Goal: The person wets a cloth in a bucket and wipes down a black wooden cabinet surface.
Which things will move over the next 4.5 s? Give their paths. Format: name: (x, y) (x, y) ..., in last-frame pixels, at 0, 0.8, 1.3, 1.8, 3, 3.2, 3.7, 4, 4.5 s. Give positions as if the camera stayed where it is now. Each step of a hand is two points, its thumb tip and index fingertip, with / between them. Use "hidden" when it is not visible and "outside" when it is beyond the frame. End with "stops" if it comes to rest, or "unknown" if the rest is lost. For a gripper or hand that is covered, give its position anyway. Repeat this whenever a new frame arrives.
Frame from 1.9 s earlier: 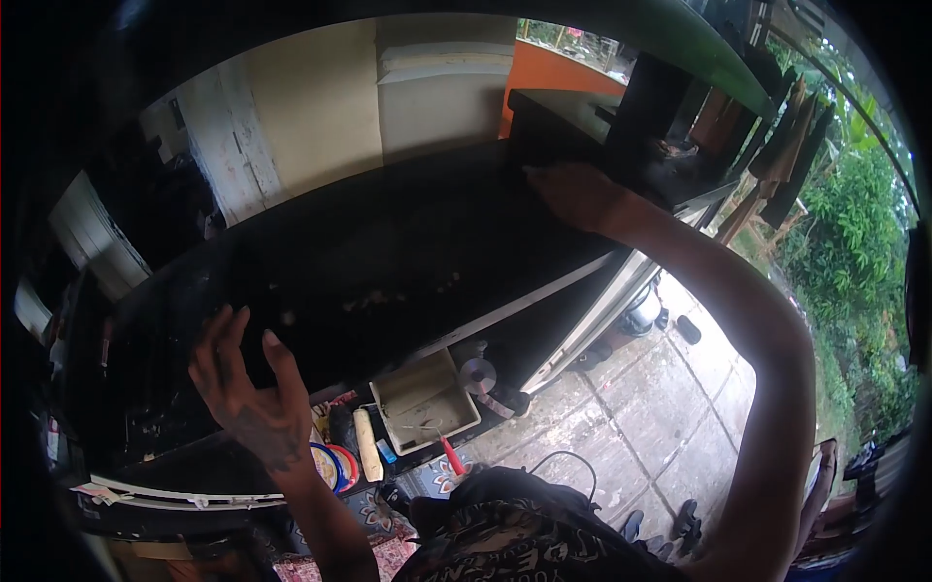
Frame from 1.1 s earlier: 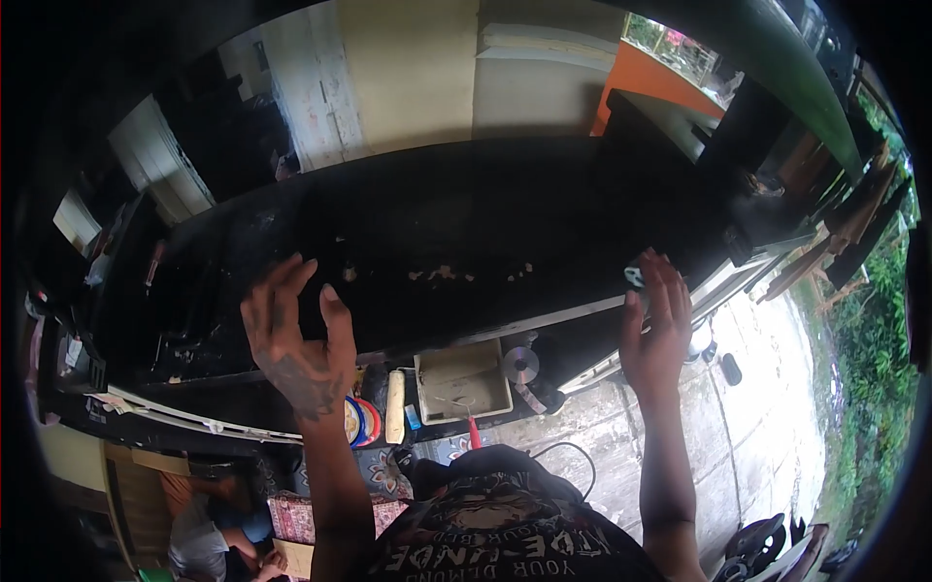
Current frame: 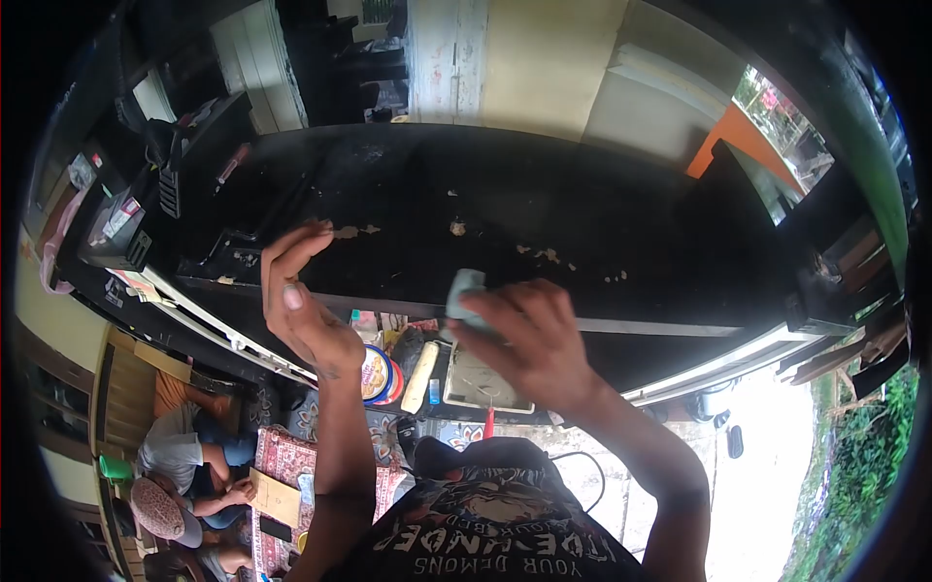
light green cloth: (467, 298) (567, 287) (461, 144) (373, 154) (419, 254) (378, 255) (369, 253) (396, 180) (372, 158)
left hand: (291, 285)/(325, 233) (355, 215)/(355, 199) (375, 214)/(368, 188) (377, 231)/(374, 189) (259, 196)/(266, 175) (290, 154)/(291, 118) (309, 170)/(312, 142) stops
right hand: (480, 347)/(461, 328) (566, 323)/(572, 278) (471, 152)/(476, 125) (380, 178)/(373, 146) (448, 272)/(426, 247) (403, 280)/(381, 253) (391, 272)/(369, 244) (414, 188)/(398, 173) (384, 183)/(368, 165)

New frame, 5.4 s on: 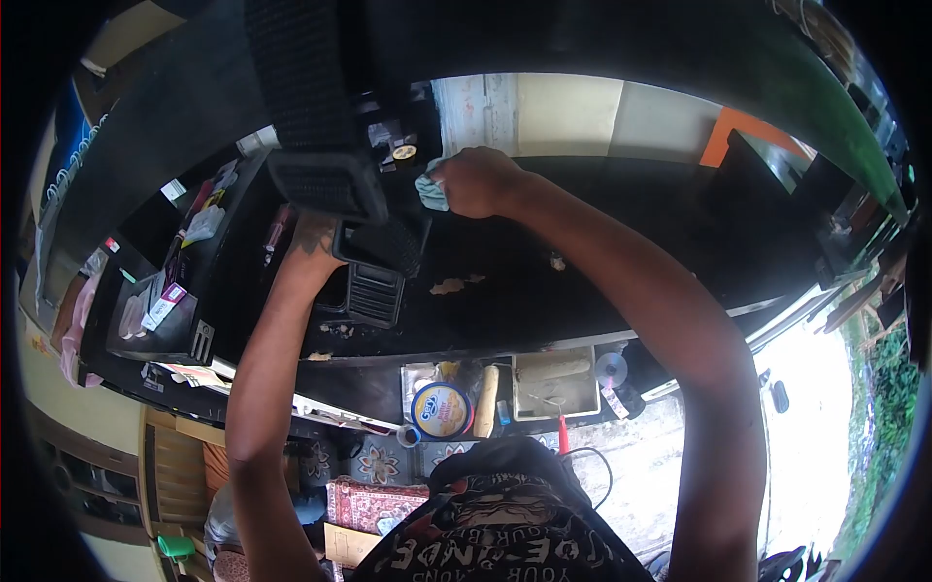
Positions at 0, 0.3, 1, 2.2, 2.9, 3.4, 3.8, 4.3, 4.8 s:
light green cloth: (433, 188) (433, 186) (466, 329) (447, 277) (434, 211) (526, 310) (493, 299) (486, 305) (728, 272)
left hand: (376, 226)/(364, 191) (380, 226)/(368, 195) (378, 216)/(362, 194) (374, 226)/(364, 194) (380, 227)/(368, 193) (371, 228)/(351, 187) (436, 361)/(434, 339) stops
right hand: (453, 193)/(440, 186) (454, 195)/(441, 186) (484, 308)/(456, 302) (489, 298)/(463, 281) (453, 232)/(440, 225) (565, 324)/(534, 312) (529, 329)/(511, 307) (506, 348)/(490, 320) (741, 299)/(733, 277)

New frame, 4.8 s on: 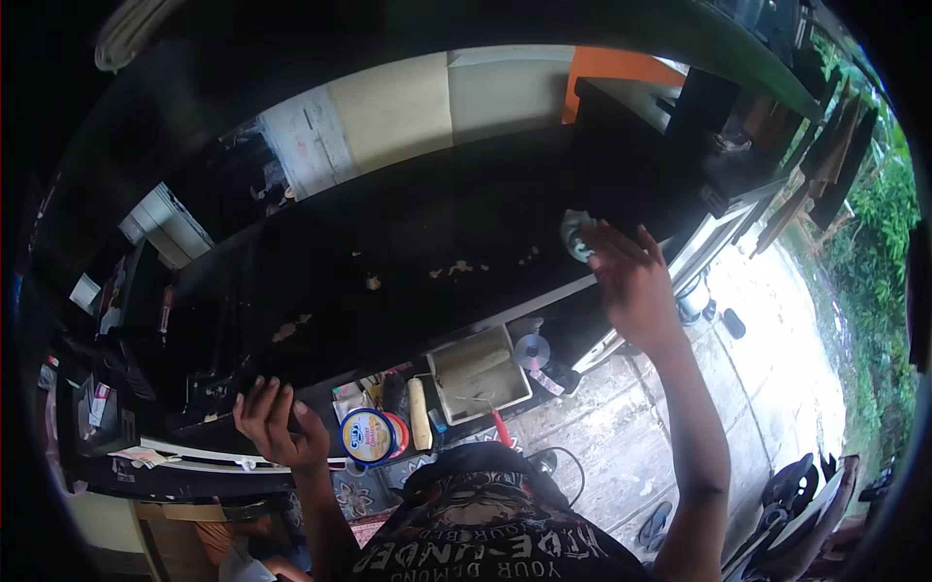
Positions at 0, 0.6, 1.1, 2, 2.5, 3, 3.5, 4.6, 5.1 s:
light green cloth: (578, 234) (455, 200) (319, 297) (489, 277) (347, 300) (261, 227) (247, 274) (338, 343) (655, 264)
left hand: (291, 403)/(282, 386) (306, 397)/(286, 382) (387, 398)/(370, 387) (441, 360)/(408, 328) (332, 398)/(311, 382) (317, 414)/(291, 400) (300, 408)/(268, 395) (322, 424)/(291, 404) (345, 417)/(321, 400)
right hand: (602, 259)/(586, 238) (451, 232)/(458, 186) (341, 348)/(325, 297) (520, 313)/(501, 273) (371, 330)/(346, 289) (262, 237)/(261, 213) (267, 299)/(253, 275) (377, 380)/(349, 347) (668, 286)/(672, 263)

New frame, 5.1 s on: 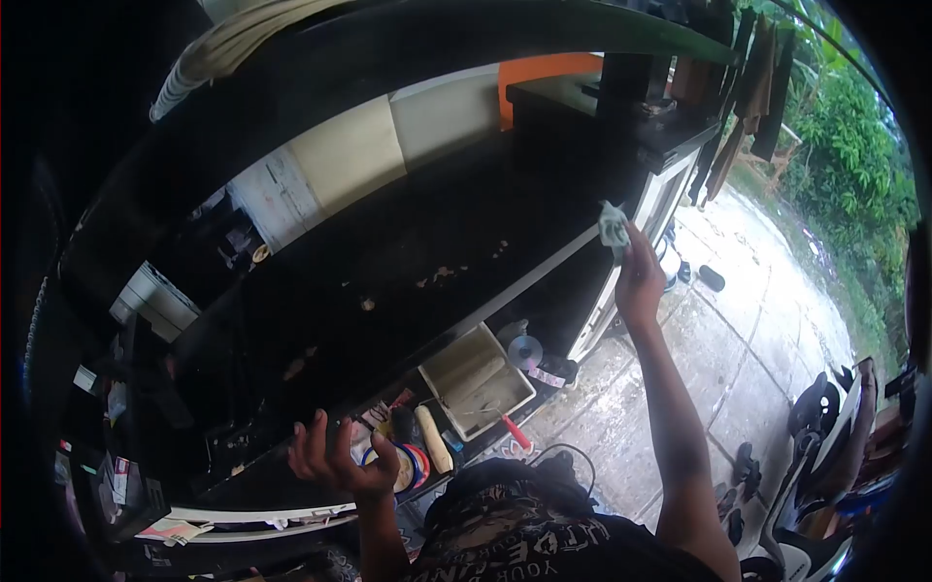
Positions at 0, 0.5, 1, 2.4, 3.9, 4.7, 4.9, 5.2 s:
light green cloth: (613, 230) (670, 424) hidden hidden hidden hidden hidden (630, 96)
left hand: (369, 434)/(342, 423) (574, 387)/(575, 376) (841, 358)/(863, 332) (821, 192)/(827, 180) (698, 175)/(699, 159) stops
right hand: (630, 246)/(628, 225) (678, 418)/(671, 407) (747, 442)/(740, 437) (755, 263)/(753, 265) (602, 108)/(599, 108) (610, 107)/(604, 109) (614, 103)/(610, 105) (616, 87)/(617, 92)

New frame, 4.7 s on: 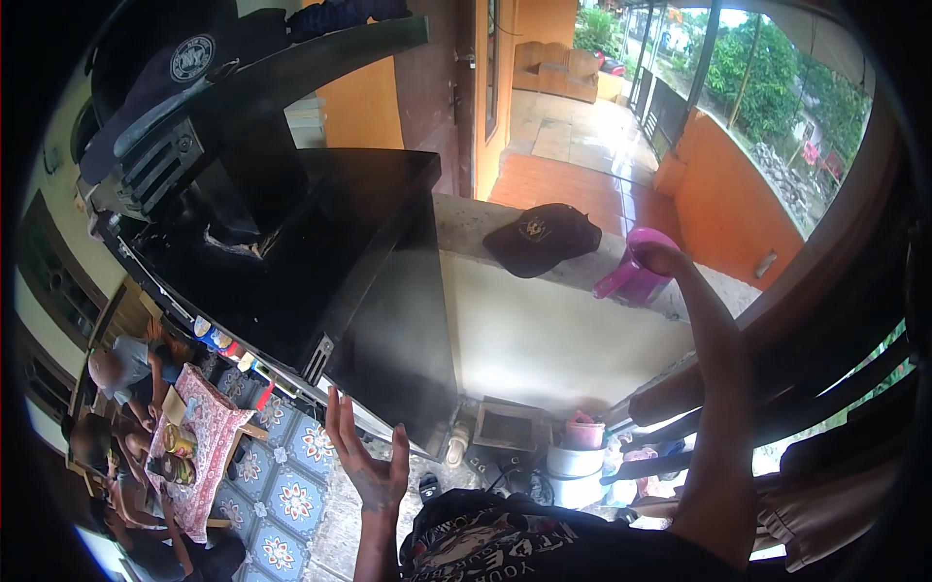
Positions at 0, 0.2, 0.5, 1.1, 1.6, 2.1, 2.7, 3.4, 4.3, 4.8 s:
light green cloth: hidden hidden (669, 253) hidden hidden hidden (691, 231) hidden (407, 564) (189, 317)
left hand: (394, 429)/(345, 395) (395, 432)/(344, 396) (396, 432)/(344, 396) (401, 436)/(343, 399) (401, 437)/(341, 397) (402, 436)/(341, 398) (388, 444)/(346, 402) (326, 446)/(305, 402) (250, 479)/(237, 443) (183, 376)/(180, 351)
right hand: (628, 251)/(625, 250) (637, 249)/(636, 249) (649, 222)/(649, 233) (652, 214)/(654, 226) (651, 206)/(655, 222) (660, 205)/(660, 218) (705, 206)/(687, 219) (528, 504)/(524, 505) (400, 565)/(424, 559) (193, 328)/(186, 318)

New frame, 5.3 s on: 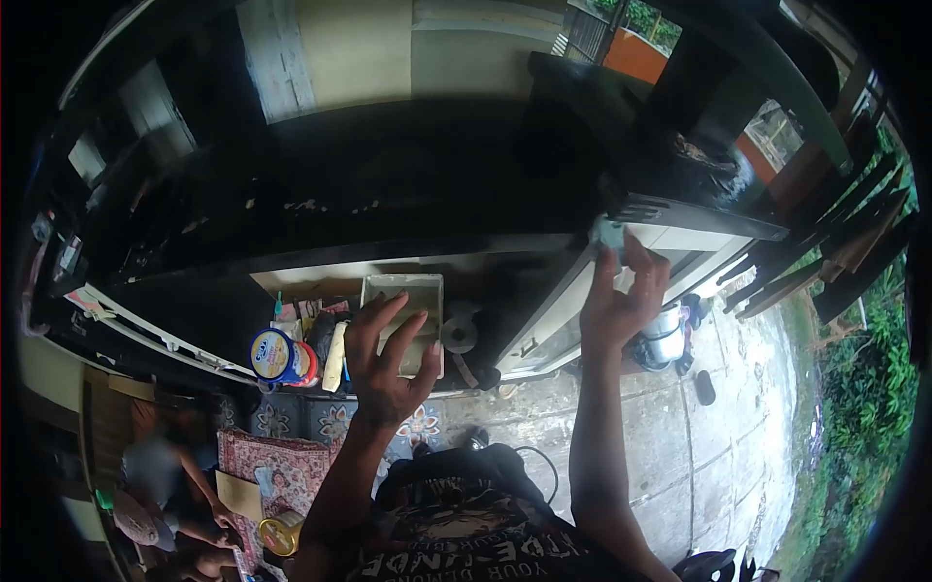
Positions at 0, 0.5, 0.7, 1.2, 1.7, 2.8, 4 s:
light green cloth: (609, 236) (548, 250) (396, 240) (616, 121) (521, 21) hidden (639, 52)
left hand: (428, 348)/(418, 315) (345, 274)/(335, 246) (340, 280)/(334, 246) (335, 291)/(328, 248) (335, 283)/(328, 247) (322, 297)/(323, 269) (340, 268)/(337, 269)
right hand: (607, 248)/(622, 232) (550, 259)/(567, 234) (411, 258)/(386, 222) (615, 160)/(647, 107) (554, 33)/outside (697, 35)/(701, 30) outside

